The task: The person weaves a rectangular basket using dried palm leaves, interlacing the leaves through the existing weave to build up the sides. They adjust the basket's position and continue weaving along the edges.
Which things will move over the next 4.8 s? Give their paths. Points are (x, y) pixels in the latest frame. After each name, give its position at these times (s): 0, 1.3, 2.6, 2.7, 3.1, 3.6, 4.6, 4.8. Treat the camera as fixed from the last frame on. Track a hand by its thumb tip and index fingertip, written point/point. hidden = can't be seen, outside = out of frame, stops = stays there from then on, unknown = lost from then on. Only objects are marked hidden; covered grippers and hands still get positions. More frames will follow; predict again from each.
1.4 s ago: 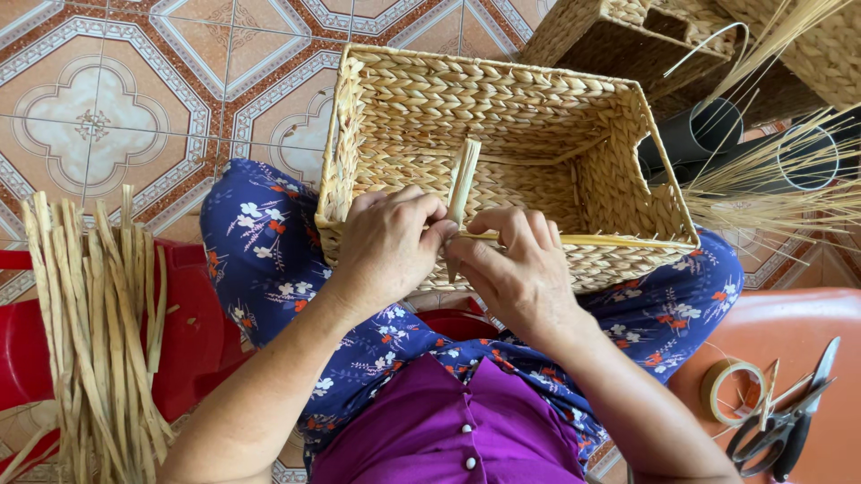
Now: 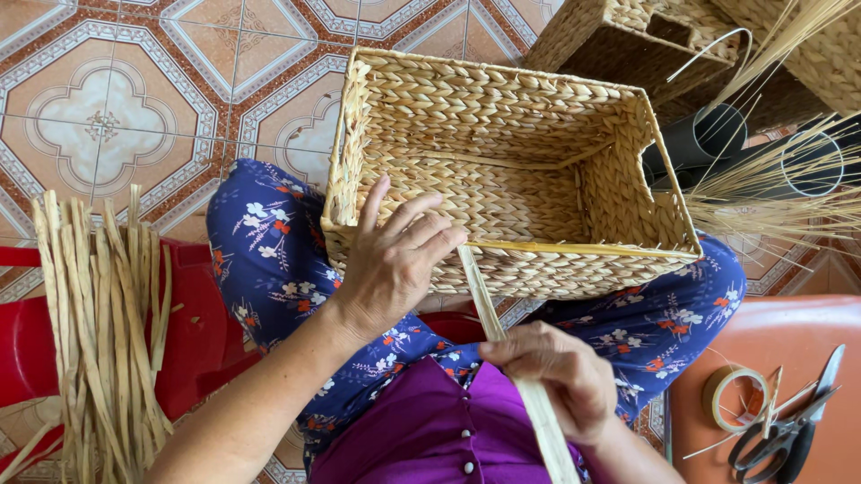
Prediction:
dried palm leaf strip: (518, 363) (505, 171) (506, 354) (573, 304) (521, 367) (531, 145) (507, 166) (502, 166)
left hand: (434, 239)/(460, 231) (472, 251)/(455, 229) (467, 216)/(448, 222) (470, 211)/(450, 212) (457, 247)/(460, 234) (473, 243)/(457, 234) (472, 248)/(455, 223) (472, 248)/(456, 222)
right hand: (506, 389)/(523, 368) (521, 126)/(503, 148) (492, 292)/(472, 272) (531, 281)/(514, 274) (498, 355)/(492, 339) (529, 129)/(529, 114) (520, 128)/(500, 143) (512, 130)/(492, 149)

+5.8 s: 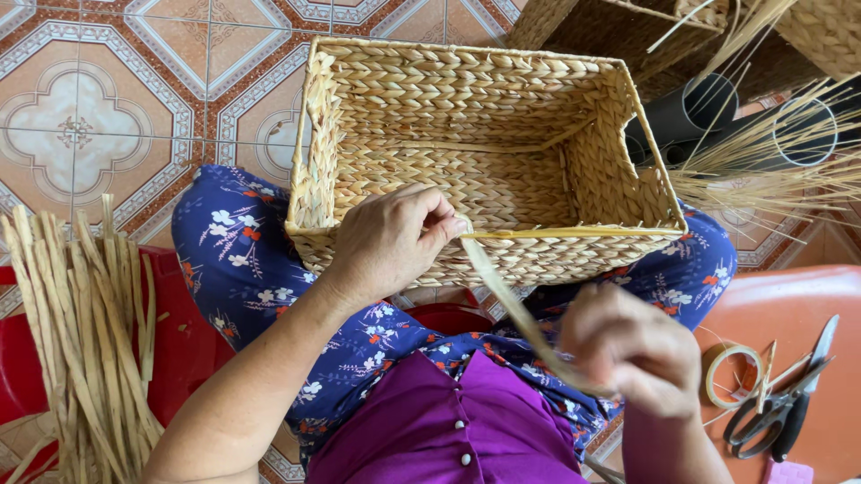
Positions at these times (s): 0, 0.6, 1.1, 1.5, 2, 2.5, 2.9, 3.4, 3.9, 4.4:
dried palm leaf strip: (525, 323) (588, 288) (500, 102) (514, 156) (510, 167) (482, 189) (488, 252) (577, 293) (507, 366) (526, 105)
left hand: (462, 225)/(438, 227) (459, 267)/(461, 233) (471, 215)/(455, 220) (479, 235)/(463, 219) (478, 247)/(458, 221) (471, 234)/(458, 225) (476, 222)/(460, 223) (478, 216)/(457, 215) (467, 244)/(471, 233) (488, 229)/(467, 235)
right hand: (600, 384)/(591, 379) (581, 289)/(564, 283) (495, 80)/(489, 66) (543, 114)/(534, 102) (521, 135)/(507, 140) (494, 194)/(491, 161) (497, 294)/(497, 286) (521, 265)/(509, 254) (477, 337)/(472, 315) (531, 115)/(545, 57)

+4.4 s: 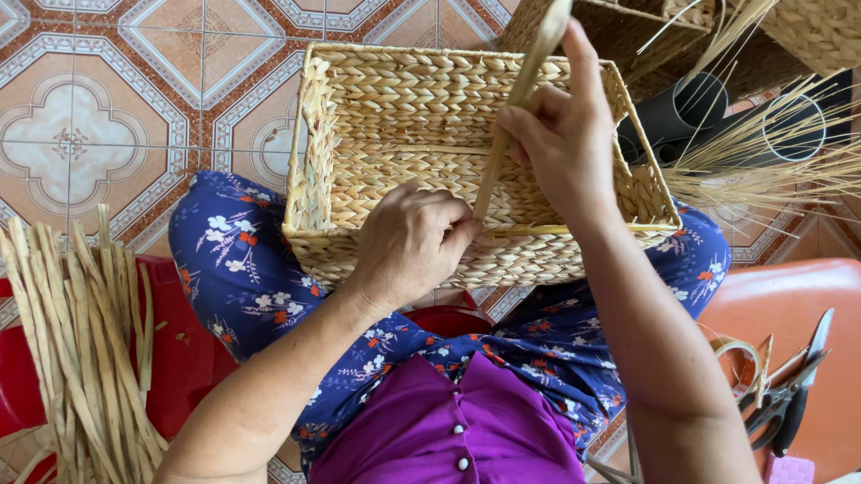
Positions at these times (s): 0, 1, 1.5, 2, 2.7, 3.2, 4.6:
dried palm leaf strip: (517, 101) (498, 173) (484, 198) (473, 295) (519, 220) (518, 165) (500, 188)
left hand: (482, 224)/(462, 231) (477, 243)/(463, 205) (483, 222)/(464, 217) (484, 223)/(463, 222) (489, 247)/(481, 232) (484, 240)/(467, 228) (481, 246)/(471, 217)
right hand: (522, 111)/(534, 53) (501, 143)/(488, 148) (510, 193)/(501, 154) (535, 303)/(524, 290) (560, 195)/(558, 192) (548, 130)/(542, 105) (485, 182)/(474, 181)

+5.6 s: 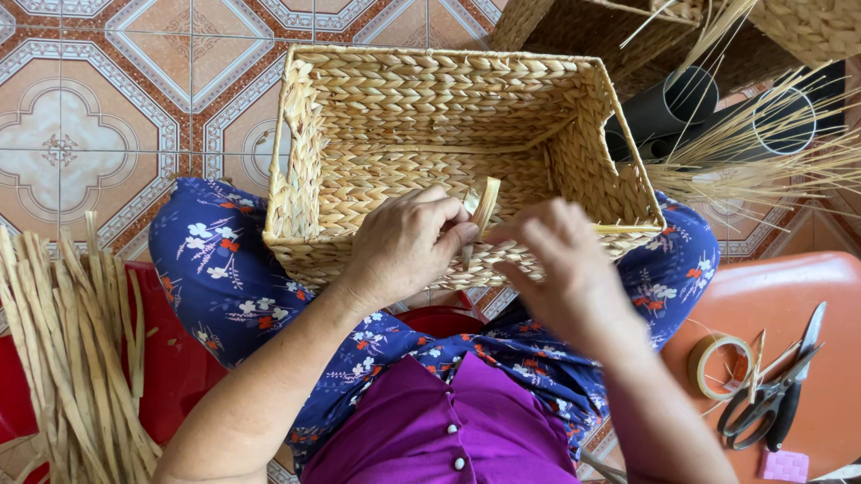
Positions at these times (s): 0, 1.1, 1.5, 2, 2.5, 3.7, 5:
dried palm leaf strip: (484, 208) (558, 245) (522, 146) (511, 197) (503, 219) (501, 261) (519, 174)
left hand: (476, 232)/(456, 229) (476, 265)/(470, 228) (487, 228)/(473, 226) (491, 254)/(471, 233) (489, 252)/(478, 218) (495, 227)/(474, 226) (498, 217)/(487, 214)
right hand: (495, 267)/(494, 238) (581, 244)/(564, 244) (539, 126)/(526, 94) (510, 175)/(496, 166) (488, 210)/(482, 205) (520, 294)/(531, 292) (539, 174)/(524, 150)

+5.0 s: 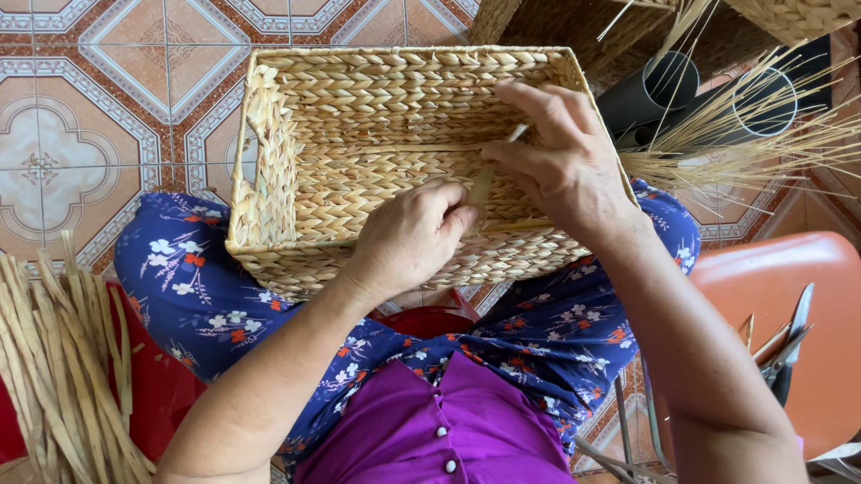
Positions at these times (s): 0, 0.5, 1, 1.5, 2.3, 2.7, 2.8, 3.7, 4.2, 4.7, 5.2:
dried palm leaf strip: (488, 172) (493, 200) (484, 217) (486, 215) (535, 258) (526, 235) (491, 201) (490, 207) (492, 211) (493, 212) (517, 243)
left hand: (473, 217)/(462, 214) (481, 252)/(462, 220) (481, 242)/(472, 231) (472, 223)/(463, 230) (476, 237)/(470, 229) (478, 236)/(486, 233) (487, 239)/(477, 235) (487, 242)/(462, 206) (493, 232)/(471, 221) (493, 218)/(473, 220) (487, 238)/(500, 228)
right hand: (507, 171)/(488, 148) (502, 185)/(493, 180) (498, 217)/(492, 203) (498, 247)/(496, 232) (541, 269)/(537, 260) (510, 214)/(495, 205) (495, 167)/(492, 131) (496, 203)/(483, 184) (495, 220)/(491, 207) (496, 253)/(496, 247) (562, 260)/(566, 262)

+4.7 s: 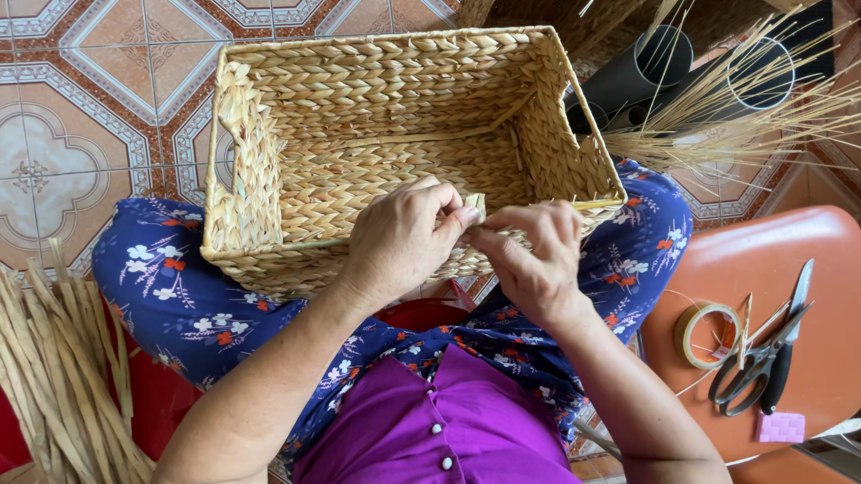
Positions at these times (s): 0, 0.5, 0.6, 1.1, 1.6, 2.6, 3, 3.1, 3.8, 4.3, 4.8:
rectangular woven basket: (402, 159) (407, 159) (405, 162) (403, 164) (408, 163) (401, 160) (400, 162) (399, 162) (397, 167) stops
dried palm leaf strip: (475, 208) (499, 239) (489, 231) (481, 205) (483, 210) (492, 216) (489, 218) (496, 234) hidden hidden hidden
left hand: (475, 214)/(455, 217) (469, 235)/(481, 225) (482, 250)/(477, 226) (472, 214)/(466, 217) (489, 240)/(467, 221) (475, 223)/(469, 220) (482, 216)/(467, 222) (483, 217)/(464, 216) (428, 265)/(431, 198) (330, 261)/(308, 251) (438, 249)/(423, 229)
right hand: (480, 250)/(479, 244) (545, 254)/(550, 256) (524, 232)/(527, 234) (490, 196)/(469, 177) (496, 198)/(495, 181) (511, 210)/(505, 193) (499, 245)/(502, 234) (506, 251)/(514, 244) (528, 218)/(532, 186) (474, 225)/(479, 220) (478, 210)/(480, 210)

